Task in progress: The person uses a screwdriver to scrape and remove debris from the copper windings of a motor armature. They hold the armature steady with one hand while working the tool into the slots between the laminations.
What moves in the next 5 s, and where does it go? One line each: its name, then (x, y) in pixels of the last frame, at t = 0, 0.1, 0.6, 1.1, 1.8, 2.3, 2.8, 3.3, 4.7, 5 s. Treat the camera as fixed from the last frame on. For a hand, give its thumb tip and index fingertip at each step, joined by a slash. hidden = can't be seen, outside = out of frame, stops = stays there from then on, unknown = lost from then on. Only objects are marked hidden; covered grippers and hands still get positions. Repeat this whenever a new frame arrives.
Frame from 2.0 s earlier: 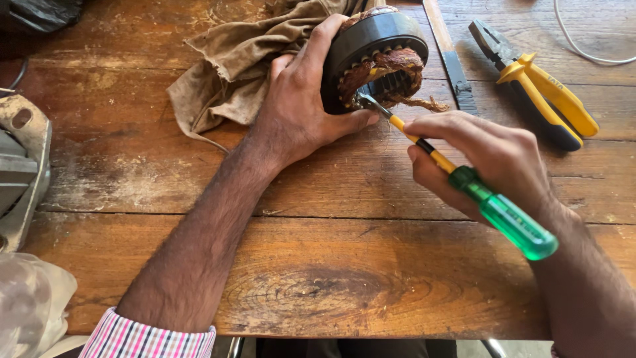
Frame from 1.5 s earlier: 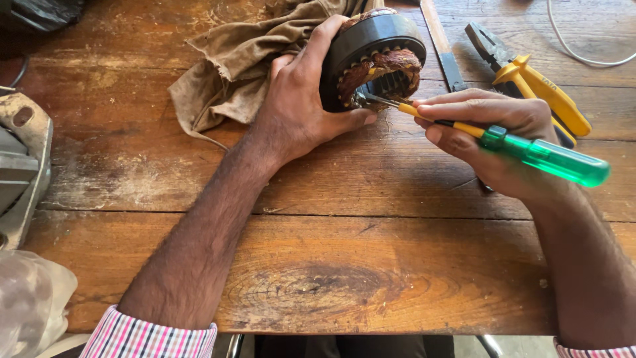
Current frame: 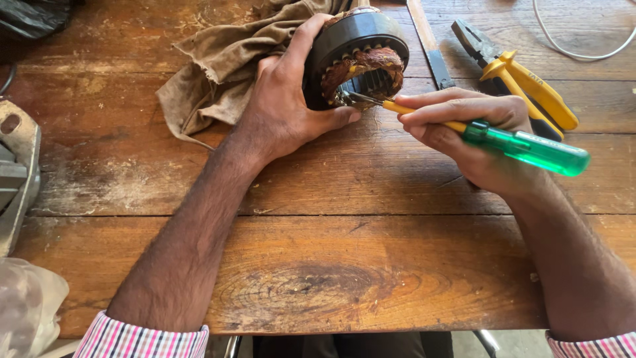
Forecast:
green-handled screwdriver: (469, 130) (470, 130) (466, 122) (472, 136) (475, 121) (482, 110) (478, 125) (465, 132) (440, 171) (429, 173)
right hand: (412, 128)/(406, 118) (414, 129)/(409, 118) (415, 123)/(406, 117) (416, 130)/(410, 119) (425, 119)/(414, 116) (433, 114)/(422, 109) (420, 118)/(415, 109) (408, 133)/(401, 124) (397, 153)/(384, 151) (392, 149)/(382, 141)

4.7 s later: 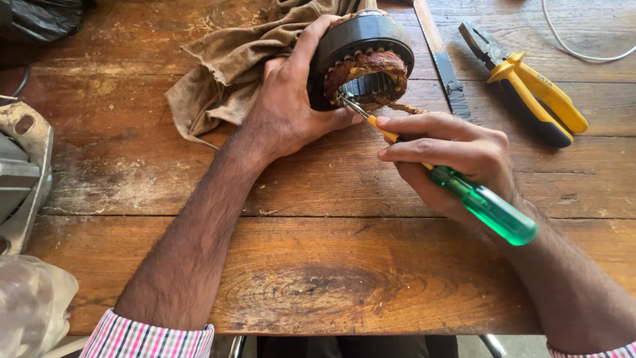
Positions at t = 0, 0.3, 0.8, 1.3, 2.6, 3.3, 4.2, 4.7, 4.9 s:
motor armature with copper windings: (363, 61) (362, 60) (362, 61) (365, 59) (374, 58) (376, 64) (371, 60) (366, 61) (357, 62)
green-handled screwdriver: (437, 173) (427, 174) (433, 172) (457, 160) (481, 145) (475, 156) (444, 174) (467, 170) (437, 176)
right hand: (396, 156)/(384, 153) (392, 152)/(382, 144) (394, 147)/(395, 134) (413, 123)/(421, 116) (429, 112)/(431, 101) (422, 133)/(418, 124) (404, 156)/(396, 135) (418, 134)/(414, 123) (404, 144)/(398, 133)

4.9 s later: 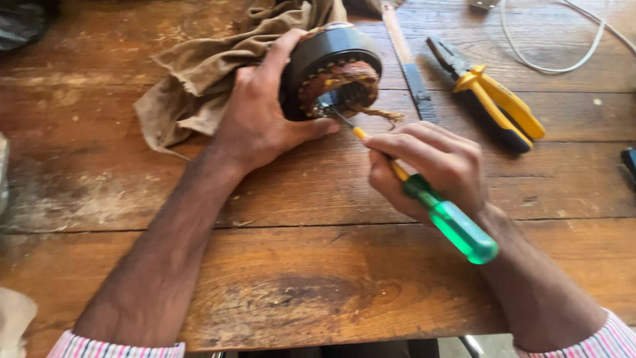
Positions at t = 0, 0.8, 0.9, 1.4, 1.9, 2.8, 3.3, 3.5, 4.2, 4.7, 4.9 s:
motor armature with copper windings: (332, 73) (322, 80) (323, 81) (330, 78) (334, 78) (342, 76) (341, 77) (348, 75) (360, 70) (359, 72) (353, 70)
green-handled screwdriver: (411, 184) (425, 190) (453, 182) (562, 115) (438, 132) (420, 139) (426, 130) (426, 132) (420, 140) (458, 109) (475, 107)
left hand: (341, 129)/(305, 29) (329, 139)/(300, 43) (333, 141)/(302, 42) (340, 128)/(309, 39) (344, 123)/(304, 33) (344, 126)/(341, 80) (354, 126)/(345, 122) (354, 121)/(349, 119) (358, 132)/(349, 98) (356, 132)/(352, 103) (346, 131)/(343, 100)
right hand: (379, 153)/(372, 143) (392, 141)/(384, 138) (418, 130)/(408, 134) (566, 53)/(562, 67) (396, 127)/(396, 112) (380, 151)/(386, 126) (391, 135)/(389, 106) (389, 136)/(389, 97) (379, 143)/(378, 101) (424, 89)/(437, 114) (443, 85)/(454, 112)

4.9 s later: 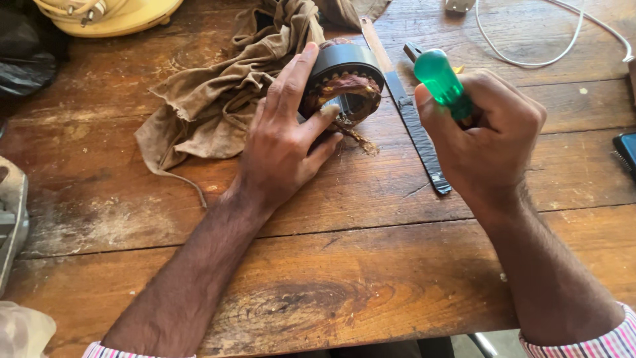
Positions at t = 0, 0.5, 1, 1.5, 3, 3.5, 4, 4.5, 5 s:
green-handled screwdriver: (460, 107) (442, 125) (433, 123) (434, 123) (427, 122) (409, 124) (465, 103) (523, 114) (521, 93)
left hand: (340, 140)/(335, 112) (337, 135)/(328, 108) (335, 136)/(330, 116) (336, 133)/(330, 115) (347, 140)/(344, 109) (348, 137)/(344, 115) (344, 140)/(350, 108) (343, 137)/(330, 112) (325, 115)/(290, 53)
right hand: (427, 89)/(441, 114) (405, 103)/(417, 107) (398, 108)/(413, 108) (398, 108)/(411, 107) (389, 111)/(402, 95) (366, 117)/(374, 86) (432, 64)/(437, 62) (524, 79)/(480, 73) (518, 52)/(481, 72)

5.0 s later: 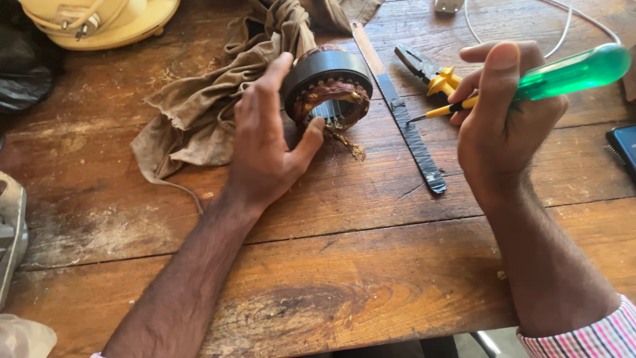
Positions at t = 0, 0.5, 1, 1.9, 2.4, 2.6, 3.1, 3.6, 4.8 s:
motor armature with copper windings: (328, 89) (329, 87) (328, 88) (329, 87) (329, 87) (330, 87) (329, 87) (328, 89) (315, 99)
green-handled screwdriver: (512, 92) (503, 82) (497, 81) (488, 88) (491, 85) (490, 85) stops
left hand: (319, 119)/(283, 59) (323, 120)/(286, 58) (323, 121)/(284, 57) (321, 122)/(286, 58) (321, 119)/(288, 58) (321, 121)/(288, 60) (320, 120)/(287, 59) (319, 121)/(286, 60) (289, 124)/(279, 126)
right hand: (506, 51)/(472, 72) (487, 52)/(473, 59) (472, 48)/(469, 55) (446, 55)/(443, 66) (437, 62)/(434, 74) (435, 64)/(433, 76) (432, 65)/(429, 72) stops

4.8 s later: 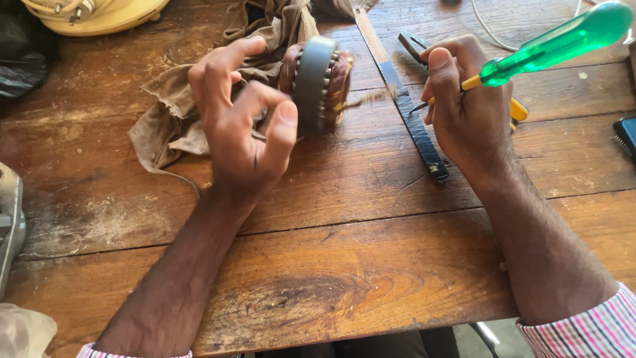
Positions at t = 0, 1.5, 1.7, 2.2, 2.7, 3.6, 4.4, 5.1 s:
motor armature with copper windings: (316, 87) (327, 94) (329, 94) (340, 93) (339, 93) (338, 90) (333, 89) (339, 91)
green-handled screwdriver: (493, 74) (465, 210) (463, 207) (437, 181) (432, 166) (446, 151) (422, 184) (451, 159)
left hand: (289, 112)/(278, 114) (336, 144)/(299, 51) (340, 144)/(300, 53) (354, 138)/(315, 50) (354, 138)/(315, 49) (351, 137)/(315, 50) (347, 134)/(301, 56) (350, 139)/(313, 51)
right hand: (435, 51)/(430, 62) (412, 125)/(403, 118) (389, 145)/(370, 134) (367, 149)/(366, 134) (377, 150)/(377, 138) (387, 155)/(375, 139) (372, 165)/(362, 155) (390, 160)/(382, 145)

